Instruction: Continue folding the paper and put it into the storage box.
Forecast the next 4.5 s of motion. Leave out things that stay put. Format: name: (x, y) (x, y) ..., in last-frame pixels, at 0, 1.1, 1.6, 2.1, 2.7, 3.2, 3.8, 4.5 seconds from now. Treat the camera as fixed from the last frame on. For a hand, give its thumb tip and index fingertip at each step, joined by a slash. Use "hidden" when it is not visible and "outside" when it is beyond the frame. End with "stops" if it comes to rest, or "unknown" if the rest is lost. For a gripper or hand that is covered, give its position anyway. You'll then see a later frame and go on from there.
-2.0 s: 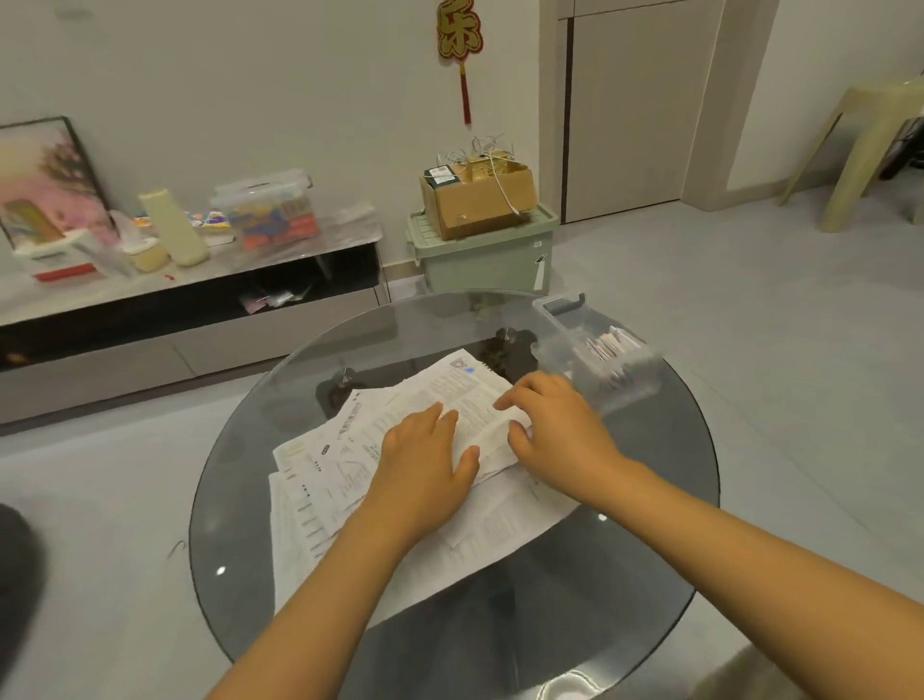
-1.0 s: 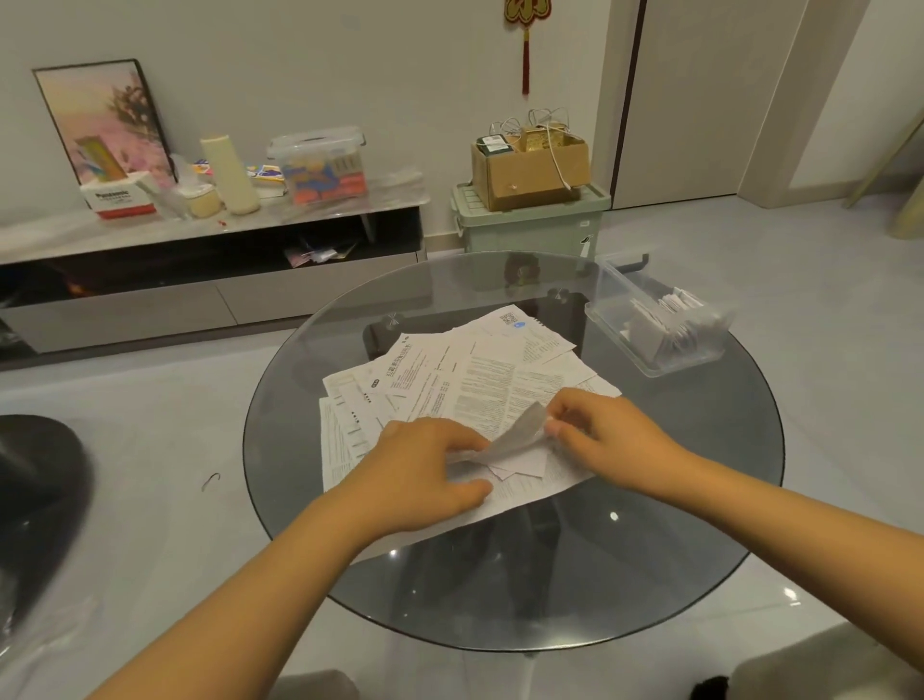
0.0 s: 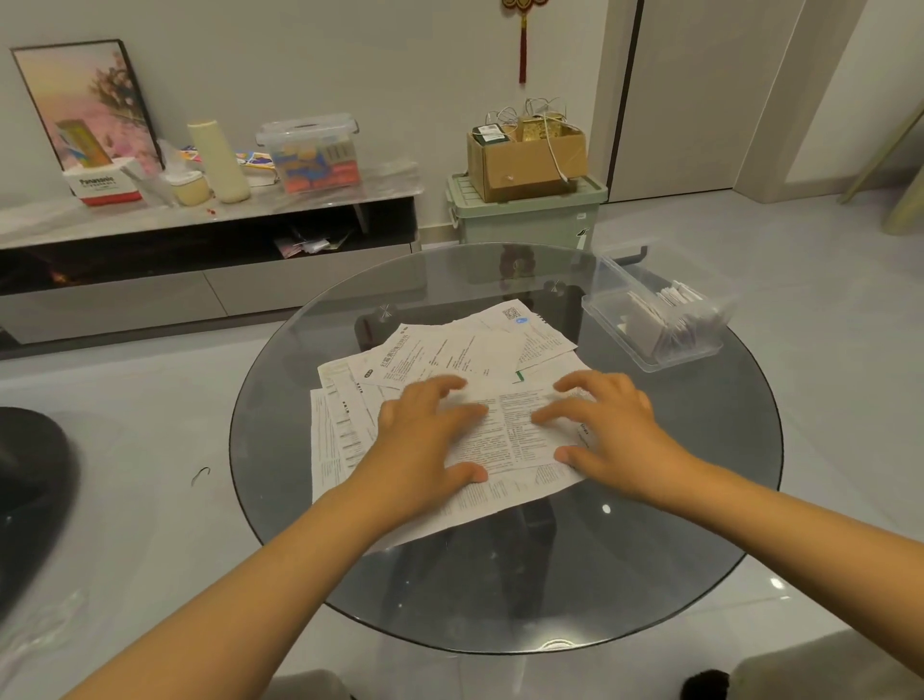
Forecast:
white leaflet with blue dot: (513, 430) (513, 436) (532, 460) (521, 455) (498, 449) (519, 409) (619, 296) (727, 235)
left hand: (495, 466)/(490, 393) (488, 430)/(495, 405) (516, 477)/(526, 451) (530, 465)/(516, 456) (502, 467)/(489, 401) (513, 395)/(512, 376) (596, 287)/(597, 282) (700, 286)/(703, 299)
right hand: (545, 442)/(525, 400) (540, 445)/(524, 428) (556, 502)/(534, 479) (528, 422)/(522, 439) (511, 461)/(501, 408) (533, 399)/(536, 402) (636, 282)/(639, 258) (746, 235)/(743, 234)

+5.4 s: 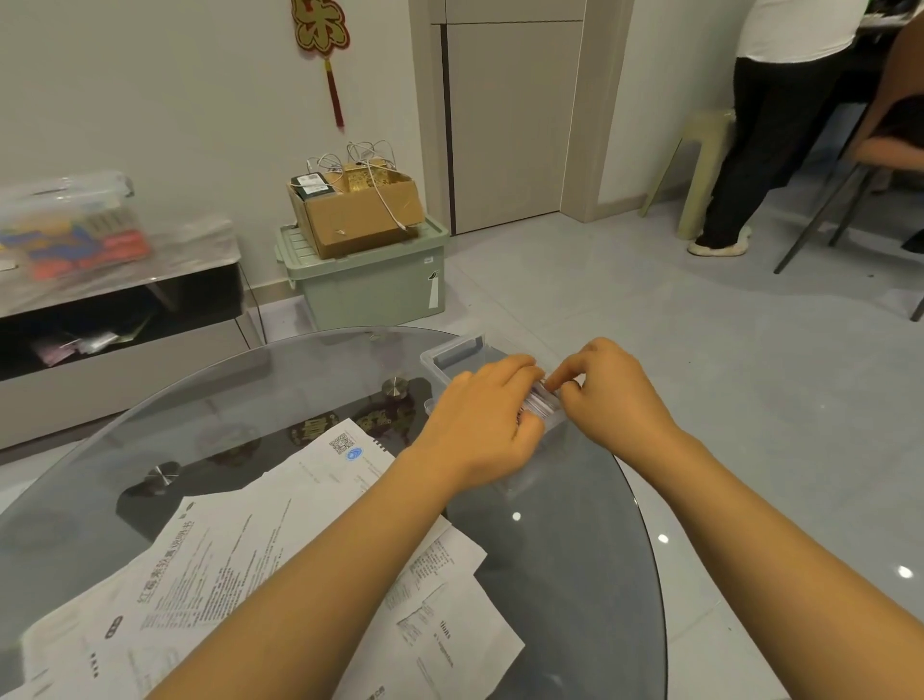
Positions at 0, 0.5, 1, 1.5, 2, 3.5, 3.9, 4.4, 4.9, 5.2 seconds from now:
white leaflet with sparse print: (372, 667) (372, 667) (372, 667) (382, 622) (360, 653) (356, 639) (362, 653) (373, 654) (379, 683) outside
left hand: (533, 406)/(544, 373) (535, 406)/(548, 388) (403, 504)/(419, 450) outside/(298, 596) outside outside outside outside outside outside
right hand: (571, 372)/(549, 378) (585, 368)/(562, 352) (471, 438)/(449, 412) (388, 648)/(362, 601) outside outside/(328, 694) outside outside outside outside

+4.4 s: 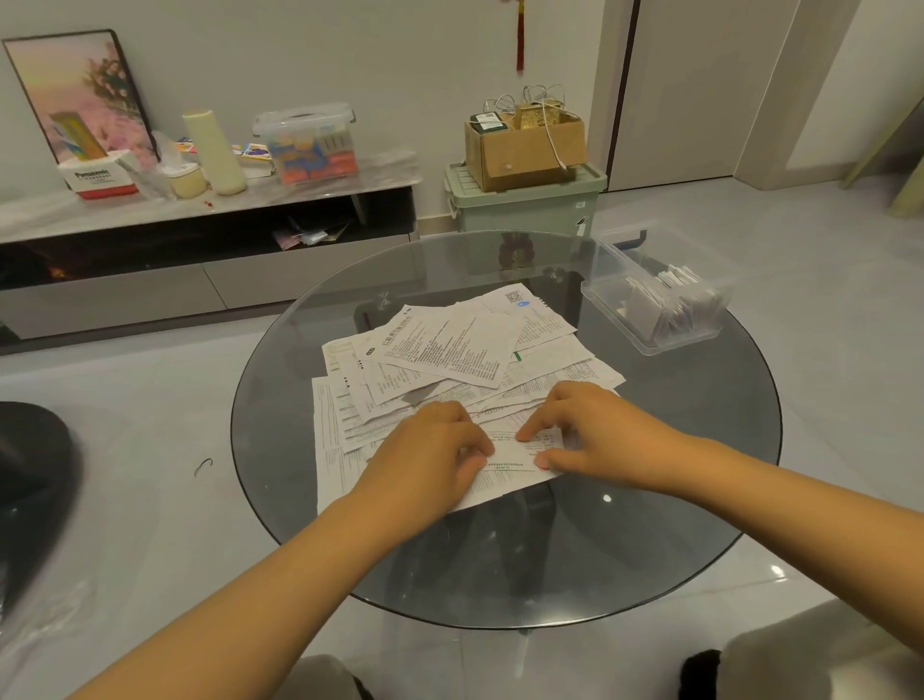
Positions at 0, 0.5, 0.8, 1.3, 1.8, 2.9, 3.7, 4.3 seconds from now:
white leaflet with sparse print: (511, 450) (514, 470) (521, 481) (517, 463) (496, 456) (605, 266) (704, 267) (703, 296)
left hand: (488, 445)/(497, 440) (483, 467)/(501, 445) (499, 481)/(515, 459) (527, 477)/(515, 463) (499, 472)/(493, 422) (600, 243)/(600, 228) (701, 255)/(700, 282) (695, 264)/(709, 267)
right hand: (527, 453)/(506, 428) (542, 494)/(509, 452) (545, 499)/(530, 489) (508, 430)/(504, 443) (501, 465)/(492, 424) (629, 246)/(629, 236) (727, 248)/(718, 239) (753, 253)/(719, 268)

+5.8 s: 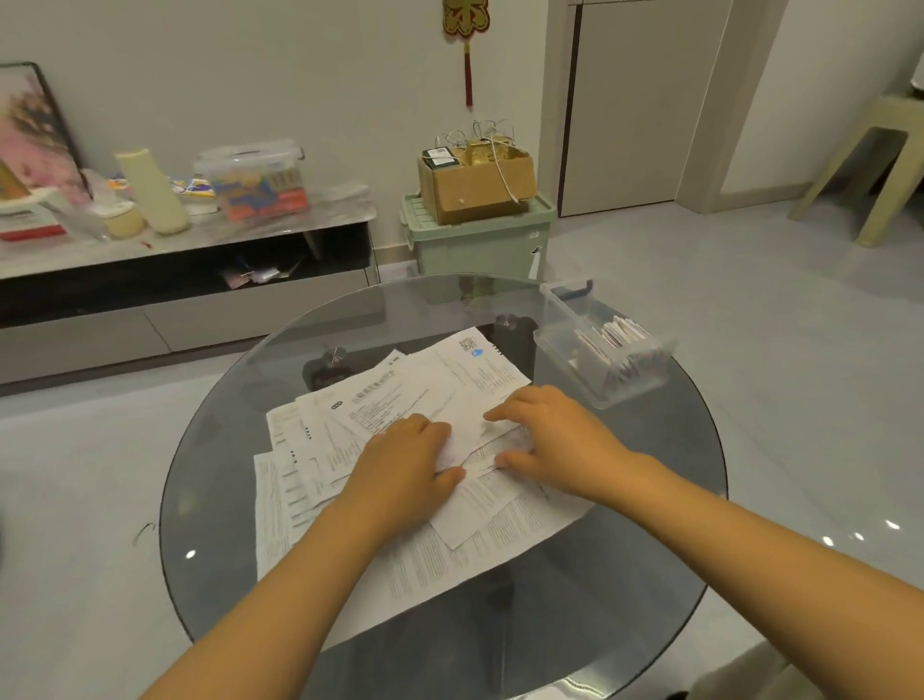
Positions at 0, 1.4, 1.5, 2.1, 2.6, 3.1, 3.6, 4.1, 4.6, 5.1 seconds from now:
white leaflet with blank back: (419, 408) (463, 516) (463, 516) (456, 513) (463, 511) (480, 569) (471, 529) (452, 511) (476, 463) (537, 363)
left hand: (469, 456)/(455, 417) (463, 555)/(459, 497) (465, 558)/(460, 496) (458, 534)/(456, 517) (433, 517)/(444, 491) (463, 572)/(471, 522) (490, 574)/(470, 536) (468, 546)/(457, 470) (454, 442)/(460, 423) (514, 341)/(515, 318)
right hand: (487, 449)/(477, 404) (480, 543)/(455, 500) (480, 550)/(455, 501) (477, 496)/(482, 505) (488, 514)/(467, 488) (504, 610)/(472, 569) (470, 512)/(465, 517) (461, 540)/(451, 470) (476, 447)/(479, 443) (546, 351)/(551, 326)

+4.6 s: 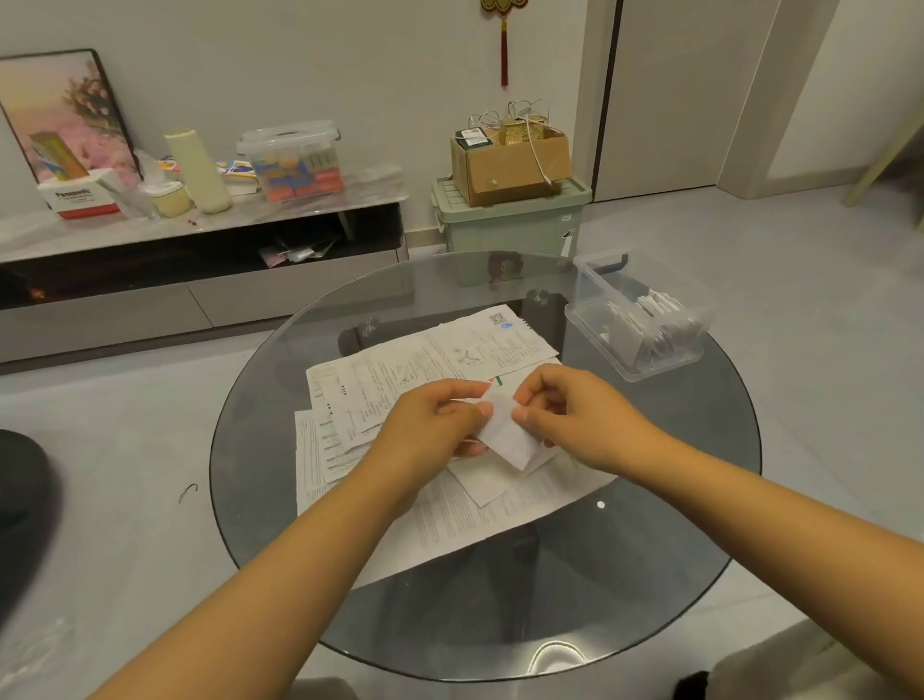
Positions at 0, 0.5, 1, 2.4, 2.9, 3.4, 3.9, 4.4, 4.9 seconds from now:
white leaflet with blank back: (507, 427) (575, 324) (682, 260) (673, 281) (675, 302) hidden hidden hidden hidden
white leaflet with QR code and chemical diagram: (430, 364) (430, 364) (430, 364) (430, 364) (430, 364) (430, 364) (430, 364) (430, 364) (477, 391)
left hand: (487, 403)/(493, 386) (548, 307)/(550, 285) (637, 263)/(644, 253) (668, 299)/(661, 313) (670, 297)/(684, 298) (659, 286)/(677, 272) (527, 366)/(519, 336) (444, 415)/(419, 372) (460, 476)/(453, 415)
right hand: (508, 408)/(511, 404) (581, 317)/(587, 291) (711, 264)/(690, 249) (688, 276)/(660, 273) (722, 297)/(692, 291) (717, 295)/(686, 283) (560, 365)/(533, 349) (499, 402)/(479, 363) (468, 482)/(460, 430)

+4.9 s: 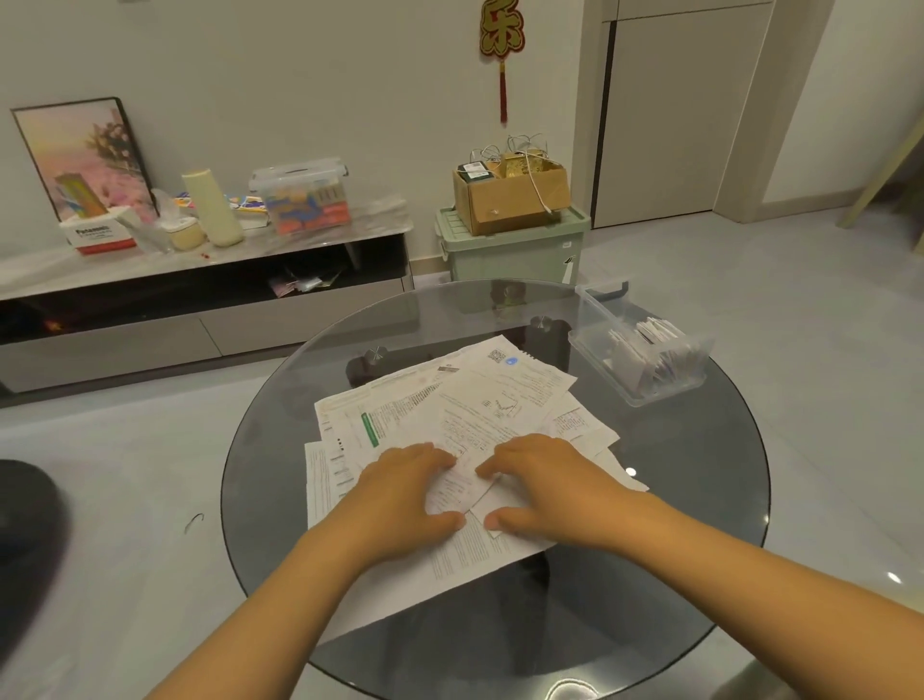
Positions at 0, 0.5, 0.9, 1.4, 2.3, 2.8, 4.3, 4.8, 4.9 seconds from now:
white leaflet with QR code and chemical diagram: (484, 419) (479, 441) (466, 462) (476, 428) (493, 492) (501, 476) (500, 508) (474, 494) (473, 495)
left hand: (468, 505)/(460, 443) (466, 520)/(458, 505) (442, 467)/(442, 463) (473, 509)/(447, 402) (485, 541)/(485, 473) (474, 479)/(483, 492) (504, 582)/(500, 530) (480, 511)/(467, 448) (479, 513)/(465, 443)
right hand: (476, 511)/(467, 458) (501, 496)/(484, 497) (517, 444)/(527, 473) (535, 404)/(534, 427) (509, 532)/(494, 465) (525, 468)/(532, 487) (523, 514)/(524, 515) (487, 474)/(483, 440) (486, 490)/(478, 456)

